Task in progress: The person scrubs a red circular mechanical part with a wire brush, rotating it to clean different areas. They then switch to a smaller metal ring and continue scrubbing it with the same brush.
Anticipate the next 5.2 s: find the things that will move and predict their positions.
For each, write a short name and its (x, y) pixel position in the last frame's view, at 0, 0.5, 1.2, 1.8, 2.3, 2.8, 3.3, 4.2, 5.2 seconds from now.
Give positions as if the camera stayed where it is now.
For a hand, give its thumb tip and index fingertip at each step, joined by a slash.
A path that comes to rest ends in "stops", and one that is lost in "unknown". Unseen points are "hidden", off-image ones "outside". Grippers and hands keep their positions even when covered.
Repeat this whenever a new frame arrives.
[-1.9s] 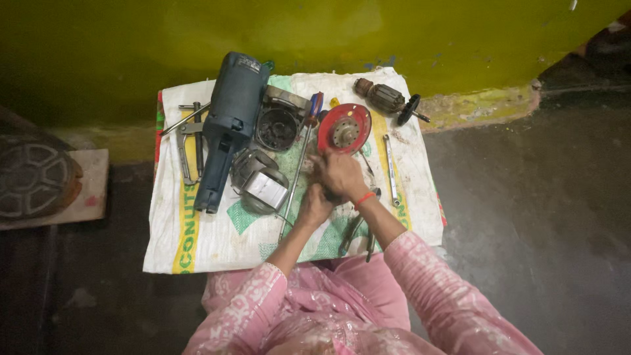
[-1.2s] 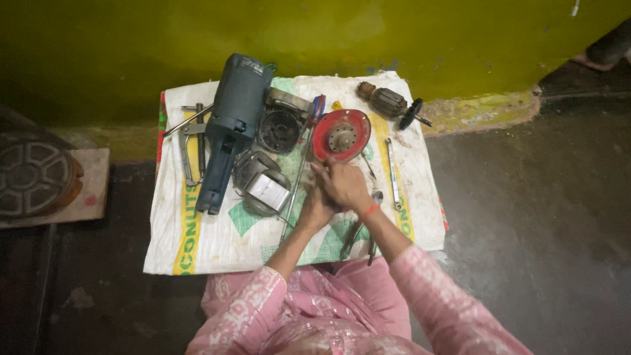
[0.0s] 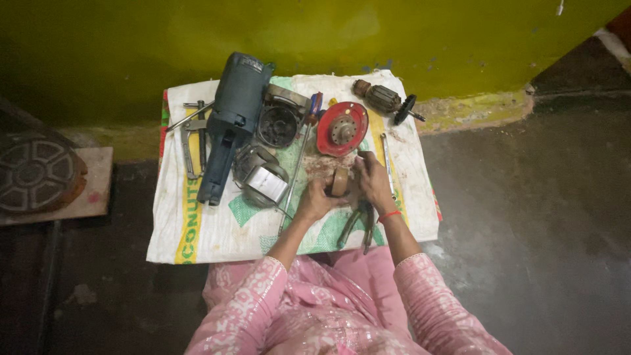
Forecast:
small rusty cylindrical metal ring (motor stator): (339, 182) (341, 184) (329, 180) (328, 184) (325, 190) (325, 182) (334, 182) (335, 181) (332, 194)
small dark abrasive scrubber: (361, 163) (361, 174) (339, 169) (336, 171) hidden hidden hidden hidden hidden
left hand: (349, 201)/(340, 186) (356, 197)/(349, 188) (338, 192)/(337, 182) (325, 173)/(330, 170) (320, 173)/(328, 173) (328, 197)/(314, 152) (336, 186)/(326, 160) (355, 195)/(331, 158) (348, 200)/(338, 166)
right hand: (356, 159)/(357, 158) (360, 178)/(364, 166) (344, 168)/(344, 162) (335, 174)/(335, 168) (332, 189)/(320, 158) (331, 186)/(326, 163) (332, 192)/(330, 165) (333, 151)/(341, 124) (305, 163)/(323, 154)

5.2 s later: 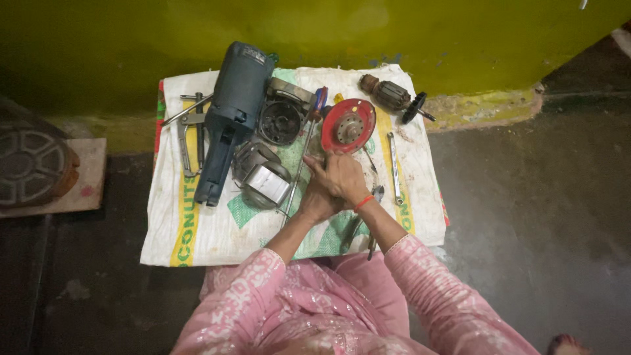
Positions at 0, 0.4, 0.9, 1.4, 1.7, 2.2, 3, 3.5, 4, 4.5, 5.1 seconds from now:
left hand: (355, 202)/(345, 166) (354, 196)/(344, 166) (354, 194)/(344, 167) (354, 195)/(343, 164) (354, 189)/(343, 169) (354, 190)/(343, 167) (354, 192)/(343, 166) (352, 187)/(343, 164) (352, 186)/(340, 158) (352, 191)/(342, 161) (356, 190)/(338, 156)
right hand: (310, 162)/(329, 152) (309, 166)/(330, 160) (310, 155)/(330, 153) (311, 153)/(328, 149) (312, 166)/(335, 157) (314, 165)/(331, 152) (319, 158)/(337, 152) (319, 167)/(335, 159) (317, 163)/(334, 146) (321, 148)/(336, 148) (319, 150)/(333, 148)

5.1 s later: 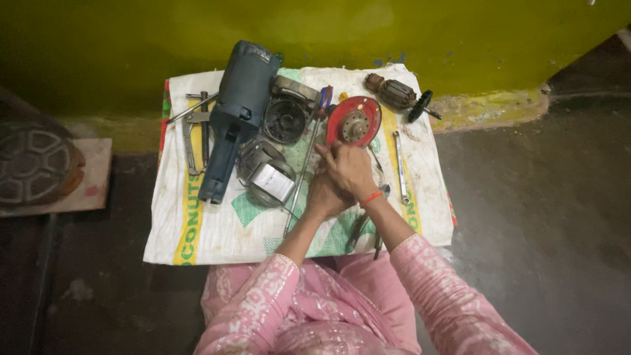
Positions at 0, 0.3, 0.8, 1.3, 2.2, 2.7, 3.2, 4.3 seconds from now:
small dark abrasive scrubber: hidden hidden hidden hidden hidden hidden (339, 151) (367, 155)
left hand: (357, 193)/(339, 159) (355, 193)/(342, 157) (354, 192)/(345, 167) (355, 193)/(345, 168) (356, 194)/(341, 171) (356, 191)/(348, 170) (364, 200)/(343, 166) (365, 198)/(346, 148)
right hand: (320, 153)/(334, 150) (320, 160)/(337, 154) (322, 170)/(337, 159) (323, 160)/(334, 156) (325, 160)/(338, 155) (325, 169)/(342, 159) (347, 134)/(351, 154) (369, 146)/(362, 154)

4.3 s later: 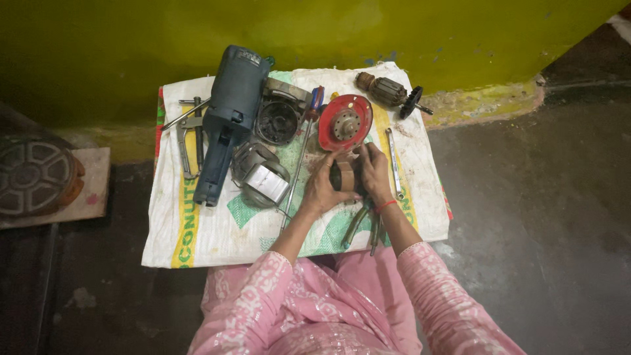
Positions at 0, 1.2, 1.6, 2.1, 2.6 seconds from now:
small rusty cylindrical metal ring (motor stator): (345, 176) (338, 191) stops
left hand: (358, 196)/(337, 147) (356, 192)/(343, 159) (354, 190)/(328, 152) (356, 188)/(334, 152) (354, 195)/(340, 162)
right hand: (361, 145)/(355, 153) (319, 145)/(336, 149) (317, 153)/(326, 157) (318, 158)/(327, 154) (323, 149)/(323, 136)

